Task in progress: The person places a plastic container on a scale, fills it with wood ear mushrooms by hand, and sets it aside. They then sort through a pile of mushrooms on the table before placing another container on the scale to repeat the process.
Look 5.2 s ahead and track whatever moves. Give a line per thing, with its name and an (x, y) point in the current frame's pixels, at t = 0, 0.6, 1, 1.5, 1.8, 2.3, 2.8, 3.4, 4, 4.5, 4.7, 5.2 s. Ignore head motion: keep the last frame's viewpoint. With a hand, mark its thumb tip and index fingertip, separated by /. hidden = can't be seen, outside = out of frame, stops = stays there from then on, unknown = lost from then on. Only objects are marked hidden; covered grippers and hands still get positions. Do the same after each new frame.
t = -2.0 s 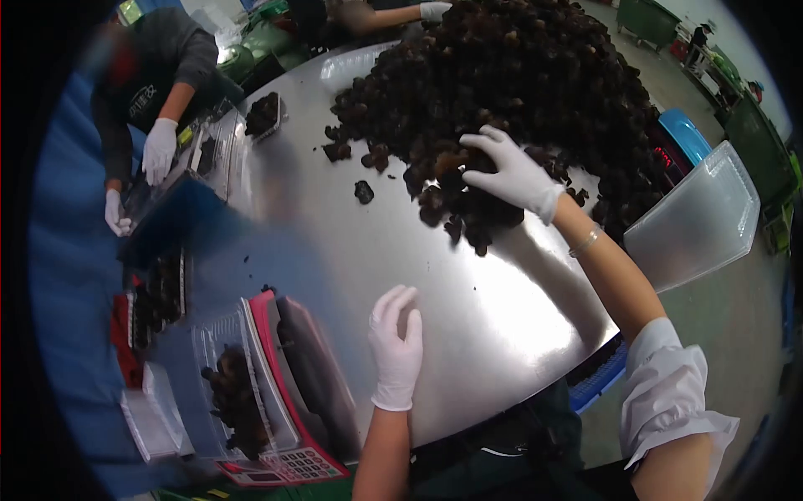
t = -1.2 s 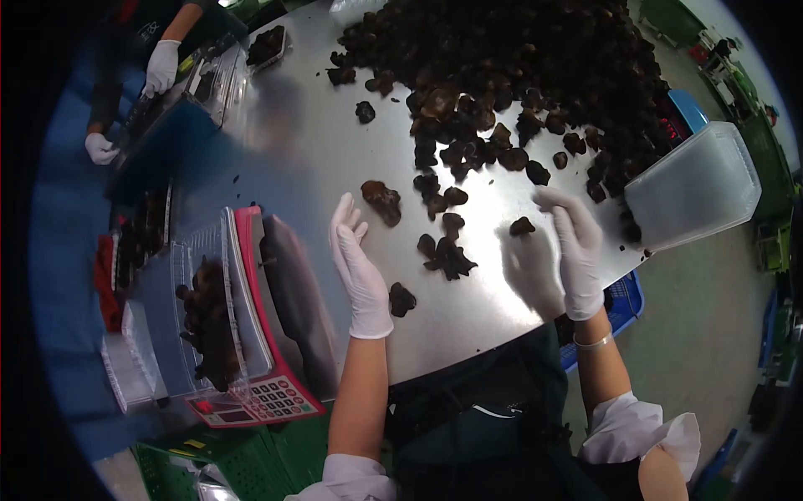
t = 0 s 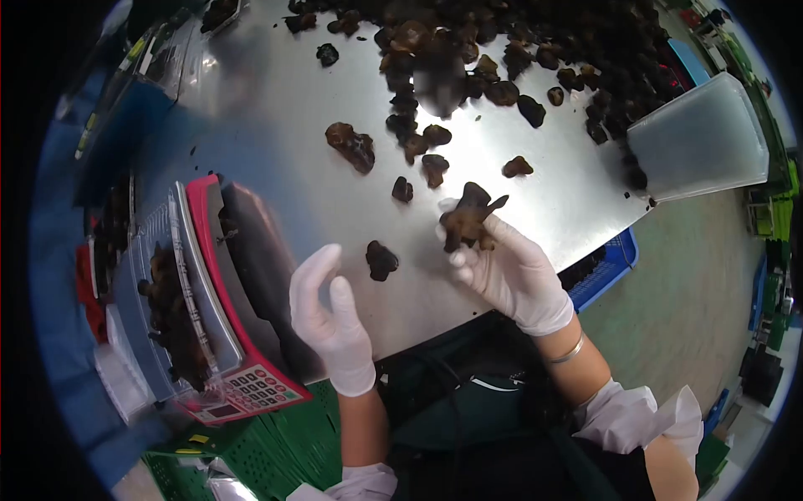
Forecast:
star-shaped wood ear mushroom: (469, 218) (467, 236) (432, 232) (388, 228) (363, 225) (375, 251) stops
left hand: (342, 274)/(332, 250) (394, 278)/(375, 233) (487, 277)/(483, 239) (451, 244)/(447, 188) (367, 234)/(329, 188) (303, 192)/(295, 165) (308, 192)/(302, 168) (308, 193)/(305, 173) (309, 192)/(306, 170) (304, 184)/(314, 169) (293, 183)/(302, 162) (281, 187)/(293, 166)
right hand: (488, 217)/(445, 209) (485, 233)/(480, 205) (480, 234)/(468, 206) (492, 163)/(474, 137) (397, 248)/(376, 192) (433, 100)/(393, 63) (426, 126)/(412, 114) (548, 194)/(552, 180) (573, 158)/(563, 146) (391, 125)/(386, 76) (347, 186)/(338, 140) (450, 96)/(412, 80)

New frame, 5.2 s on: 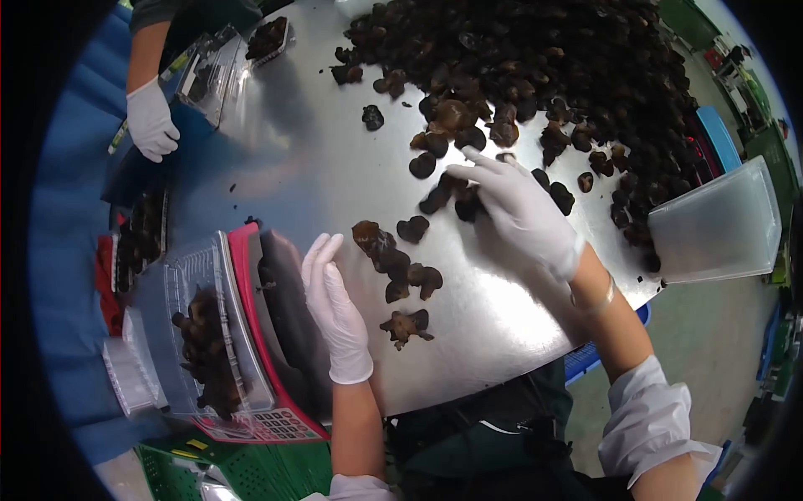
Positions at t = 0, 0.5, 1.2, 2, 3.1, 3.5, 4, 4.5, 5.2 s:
star-shaped wood ear mushroom: (405, 327) (405, 327) (405, 327) (405, 327) (405, 327) (405, 327) (405, 327) (404, 303) (176, 338)
large handful of wood ear mushrooms: (394, 257) (394, 257) (394, 257) (394, 257) (394, 257) (394, 257) (418, 311) (400, 284) (176, 322)
left hand: (326, 263)/(337, 239) (330, 265)/(341, 242) (318, 272)/(338, 247) (323, 270)/(342, 247) (331, 266)/(345, 243) (337, 256)/(348, 236) (384, 300)/(378, 262) (393, 320)/(368, 262) (194, 348)/(153, 311)
right hand: (489, 192)/(456, 172) (465, 241)/(471, 230) (446, 311)/(437, 288) (436, 328)/(420, 292) (464, 219)/(457, 175) (607, 195)/(610, 162) (457, 292)/(427, 282) (419, 309)/(402, 241) (189, 328)/(147, 310)

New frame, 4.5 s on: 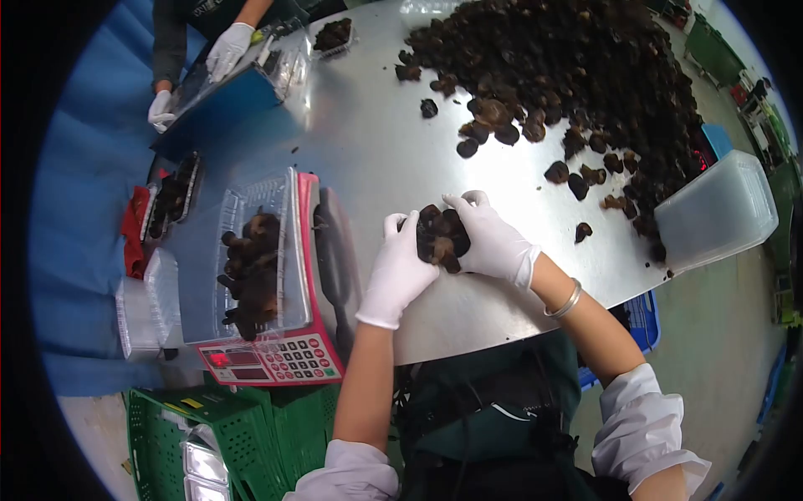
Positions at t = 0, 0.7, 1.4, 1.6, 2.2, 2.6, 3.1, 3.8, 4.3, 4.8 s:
star-shaped wood ear mushroom: (443, 252) (243, 222) hidden hidden hidden hidden hidden hidden hidden hidden
large handful of wood ear mushrooms: (442, 235) (245, 214) (249, 247) (252, 237) (252, 237) hidden hidden hidden hidden hidden
dark folded wood ear mushroom: hidden hidden (566, 177) (566, 177) (566, 177) (566, 177) (575, 179) (520, 197) (475, 213) (461, 219)
left hand: (431, 267)/(415, 216) (255, 239)/(223, 202) (231, 260)/(218, 233) (210, 276)/(185, 248) (466, 224)/(464, 178) (444, 213)/(439, 181) (448, 213)/(445, 185) (443, 208)/(438, 181) (468, 218)/(455, 197) (459, 217)/(443, 198)
right hand: (455, 260)/(447, 200) (258, 218)/(223, 193) (253, 231)/(236, 203) (278, 188)/(267, 148) (539, 227)/(566, 193) (592, 223)/(599, 199) (588, 175)/(580, 162) (544, 173)/(510, 162) (512, 189)/(476, 184) (476, 262)/(474, 204)

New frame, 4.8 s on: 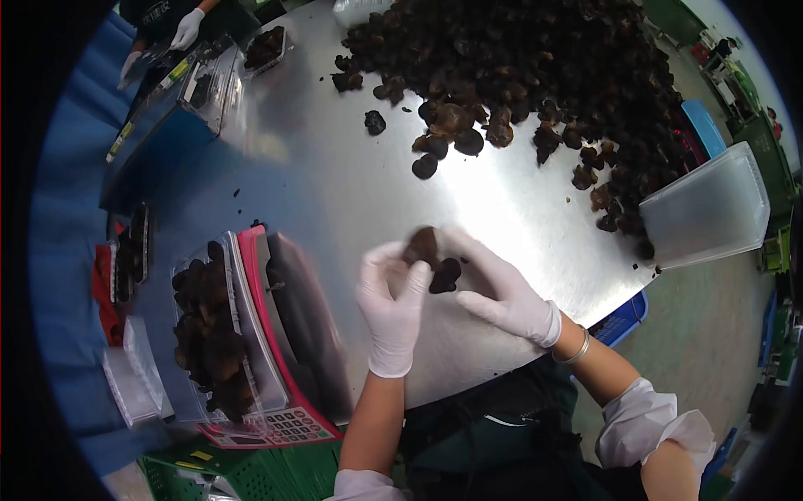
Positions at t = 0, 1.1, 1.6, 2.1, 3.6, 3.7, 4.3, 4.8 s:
left hand: (424, 265)/(403, 246) (428, 266)/(432, 244) (397, 249)/(385, 222) (380, 247)/(384, 227) (394, 253)/(396, 238) (395, 254)/(397, 238) (414, 260)/(418, 245) (407, 332)/(362, 279)
right hand: (451, 314)/(441, 247) (545, 171)/(540, 161) (432, 204)/(416, 185) (510, 183)/(506, 177) (570, 175)/(561, 173) (567, 183)/(556, 183) (506, 277)/(493, 253) (444, 297)/(415, 248)

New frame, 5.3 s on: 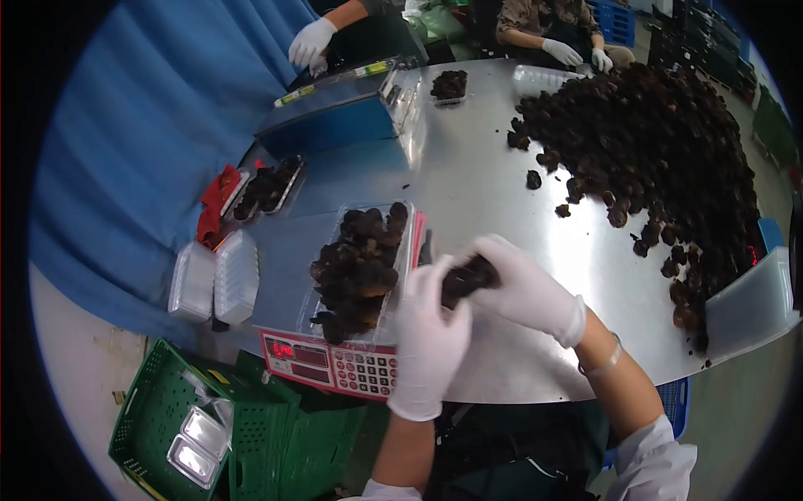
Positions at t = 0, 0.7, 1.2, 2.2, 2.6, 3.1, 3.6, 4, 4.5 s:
left hand: (454, 302)/(452, 258) (267, 331)/(257, 300) (238, 347)/(234, 330) (355, 351)/(337, 337) (315, 339)/(304, 320) (348, 326)/(312, 292) (515, 360)/(523, 341) (541, 324)/(549, 306) (540, 294)/(544, 278)
right hand: (477, 292)/(464, 265) (423, 247)/(413, 241) (381, 291)/(361, 266) (446, 295)/(434, 292) (478, 296)/(467, 293) (549, 178)/(549, 164) (572, 225)/(577, 223) (680, 278)/(686, 278) (580, 187)/(584, 178)

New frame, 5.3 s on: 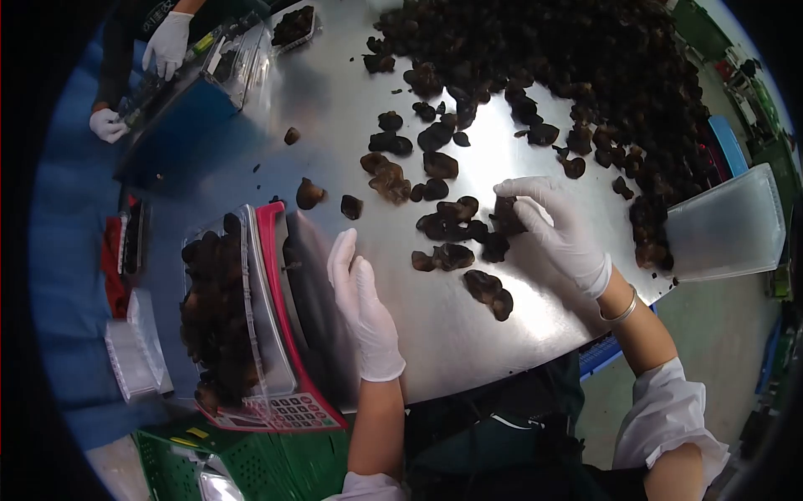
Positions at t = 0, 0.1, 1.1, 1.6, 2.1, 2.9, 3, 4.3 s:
flat brown wood ear mushroom: (507, 214) (506, 218) (503, 293) (434, 321) (617, 248) (600, 233) stops
dark curled wood ear mushroom: (444, 258) (444, 258) (444, 258) (444, 258) (444, 258) (444, 258) (444, 258) (477, 286)
left hand: (362, 261)/(350, 234) (365, 260)/(355, 232) (491, 334)/(454, 285) (432, 353)/(429, 345) (439, 359)/(447, 348) (434, 310)/(436, 290) (435, 292)/(439, 270) (417, 265)/(409, 238)
right hand: (515, 219)/(501, 200) (517, 216)/(498, 199) (523, 292)/(523, 289) (506, 340)/(484, 350) (613, 286)/(636, 262) (505, 318)/(501, 293) (514, 305)/(510, 282) (505, 277)/(482, 279)

